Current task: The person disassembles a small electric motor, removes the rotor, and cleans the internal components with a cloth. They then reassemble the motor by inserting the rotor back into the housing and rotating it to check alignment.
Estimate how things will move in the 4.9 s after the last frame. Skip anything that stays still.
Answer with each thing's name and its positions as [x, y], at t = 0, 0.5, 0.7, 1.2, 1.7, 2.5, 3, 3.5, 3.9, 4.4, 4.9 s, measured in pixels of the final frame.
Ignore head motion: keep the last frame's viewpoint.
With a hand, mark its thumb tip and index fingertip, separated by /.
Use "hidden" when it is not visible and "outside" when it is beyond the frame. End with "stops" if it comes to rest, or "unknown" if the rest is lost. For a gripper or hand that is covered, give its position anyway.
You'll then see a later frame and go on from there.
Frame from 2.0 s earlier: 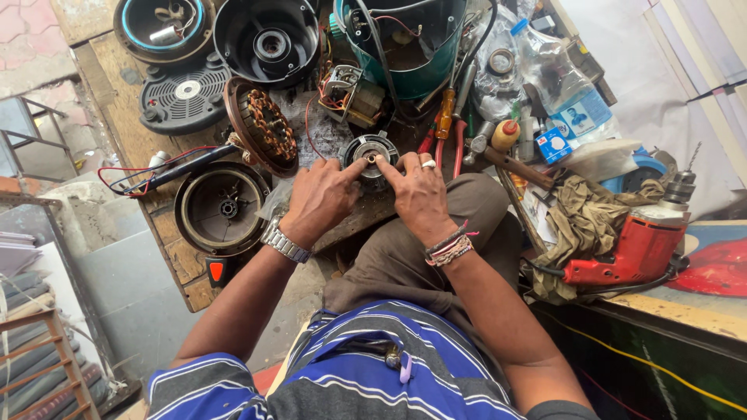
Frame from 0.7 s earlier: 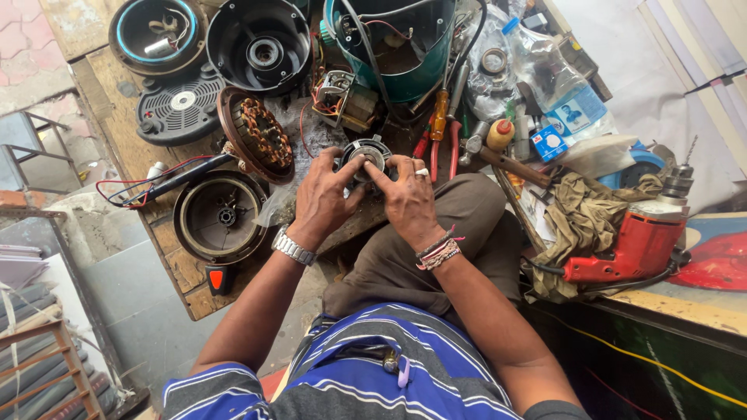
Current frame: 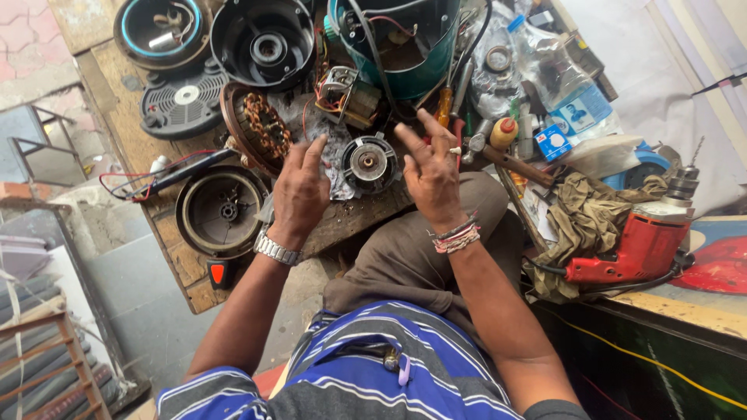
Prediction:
small clear plastic bag of metal parts: [267, 208] [277, 198] [277, 187] [305, 183] [392, 142] [396, 137] [410, 132] [400, 134] [395, 135] [390, 143] [391, 147]
left hand: [318, 166]/[318, 148] [304, 222]/[309, 206] [293, 204]/[298, 185] [309, 198]/[301, 205] [378, 141]/[354, 100] [388, 151]/[382, 126] [399, 145]/[395, 111] [392, 149]/[383, 113] [388, 149]/[377, 116] [381, 160]/[384, 135] [386, 152]/[386, 135]
right hand: [409, 157]/[405, 132] [410, 162]/[423, 136] [413, 160]/[429, 134] [401, 172]/[409, 149] [392, 155]/[389, 151] [423, 129]/[415, 127] [421, 133]/[408, 125] [402, 142]/[393, 139] [411, 133]/[407, 129] [410, 136]/[399, 137] [406, 132]/[400, 135]

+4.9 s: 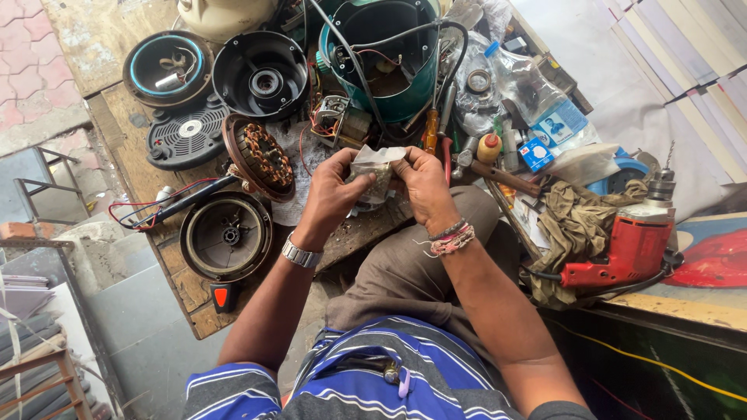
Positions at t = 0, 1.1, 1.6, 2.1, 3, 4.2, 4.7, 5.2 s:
small clear plastic bag of metal parts: [375, 168] [377, 174] [347, 173] [321, 205] [363, 167] [369, 166] [365, 165] [336, 184]
left hand: [374, 175]/[374, 159] [375, 170]/[372, 171] [340, 170]/[340, 166] [316, 206]/[316, 205] [357, 163]/[360, 156] [366, 159]/[367, 153] [363, 159]/[364, 153] [332, 185]/[335, 185]
right hand: [393, 155]/[388, 159] [411, 146]/[395, 145] [415, 160]/[407, 156] [412, 182]/[403, 176] [417, 150]/[422, 137] [390, 159]/[398, 144] [388, 167]/[382, 153] [416, 160]/[419, 151]

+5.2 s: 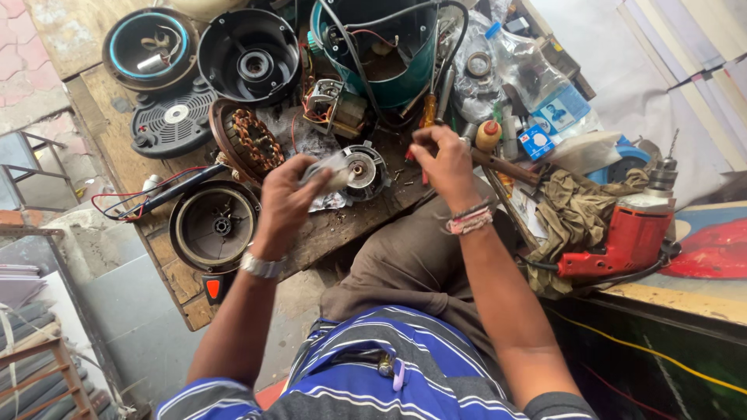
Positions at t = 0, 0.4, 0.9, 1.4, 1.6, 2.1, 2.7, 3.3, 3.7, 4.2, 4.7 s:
small clear plastic bag of metal parts: [329, 174] [305, 211] [301, 195] [286, 203] stops
left hand: [325, 175]/[328, 175] [303, 200]/[300, 193] [313, 195]/[302, 183] [364, 166]/[365, 160] [365, 162]/[366, 157] [357, 153]/[356, 175] [364, 160]/[363, 170] [355, 147]/[361, 173] [356, 146]/[362, 169] [356, 140]/[365, 165] [363, 142]/[365, 163]
right hand: [412, 148]/[415, 138] [408, 169]/[404, 163] [408, 162]/[409, 158] [372, 167]/[374, 157] [376, 170]/[372, 154] [371, 174]/[369, 164] [372, 170]/[373, 161] [365, 172]/[368, 161] [367, 169]/[368, 158] [366, 166]/[370, 155] [370, 165]/[374, 155]

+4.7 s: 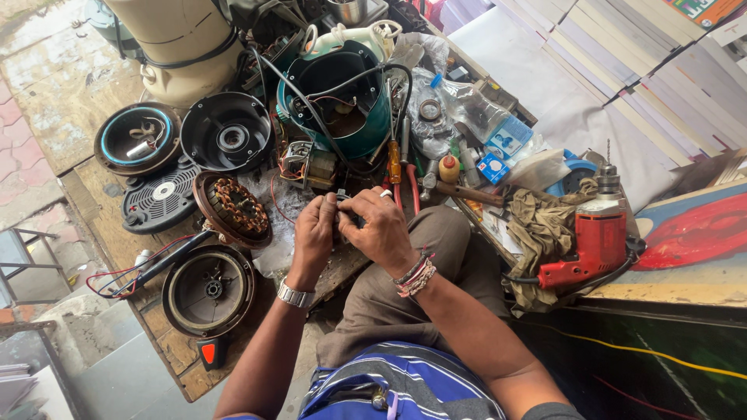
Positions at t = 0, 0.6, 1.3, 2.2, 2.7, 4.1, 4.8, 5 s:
left hand: [332, 197]/[337, 215] [329, 198]/[339, 222] [313, 212]/[311, 206] [322, 230]/[325, 224] [329, 231]/[330, 227] [334, 238]/[330, 222] [326, 230]/[317, 215] [323, 226]/[314, 228]
right hand: [339, 217]/[341, 208] [342, 218]/[343, 209] [370, 208]/[372, 201] [348, 235]/[347, 229] [349, 237]/[346, 229] [349, 234]/[348, 228] [395, 193]/[397, 188] [381, 212]/[382, 208]

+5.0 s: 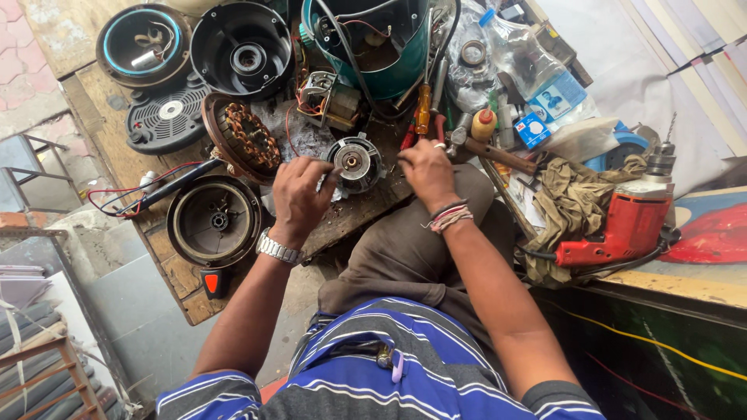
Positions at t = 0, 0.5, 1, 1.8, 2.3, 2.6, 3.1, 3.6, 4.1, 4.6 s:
left hand: [339, 171]/[329, 171] [335, 161]/[329, 163] [346, 165]/[343, 151] [355, 161]/[349, 170] [347, 153]/[355, 173] [350, 157]/[353, 168] [349, 148]/[354, 172] [350, 150]/[356, 177] [351, 150]/[359, 172] [348, 152]/[354, 178]
right hand: [401, 162]/[402, 157] [406, 158]/[403, 154] [398, 161]/[396, 160] [366, 174]/[365, 165] [360, 177]/[358, 165] [361, 171]/[360, 160] [356, 176]/[359, 165] stops

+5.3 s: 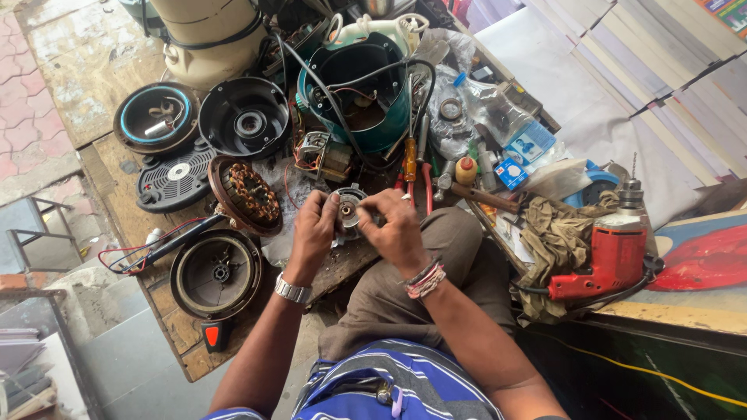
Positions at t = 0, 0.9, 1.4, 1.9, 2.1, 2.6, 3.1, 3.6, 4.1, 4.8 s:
left hand: [336, 198]/[337, 213] [344, 212]/[348, 202] [349, 214]/[358, 201] [361, 217]/[361, 213] [358, 216]/[355, 215] [348, 217]/[357, 208] [342, 210]/[351, 199] [346, 213]/[351, 202] [353, 216]/[353, 206] [349, 220]/[358, 211]
right hand: [358, 210]/[362, 206] [382, 215]/[386, 213] [380, 216]/[384, 215] [380, 215]/[385, 215] [381, 216]/[385, 215] [382, 213]/[387, 212] [398, 209]/[397, 207] [399, 207]/[396, 200] stops

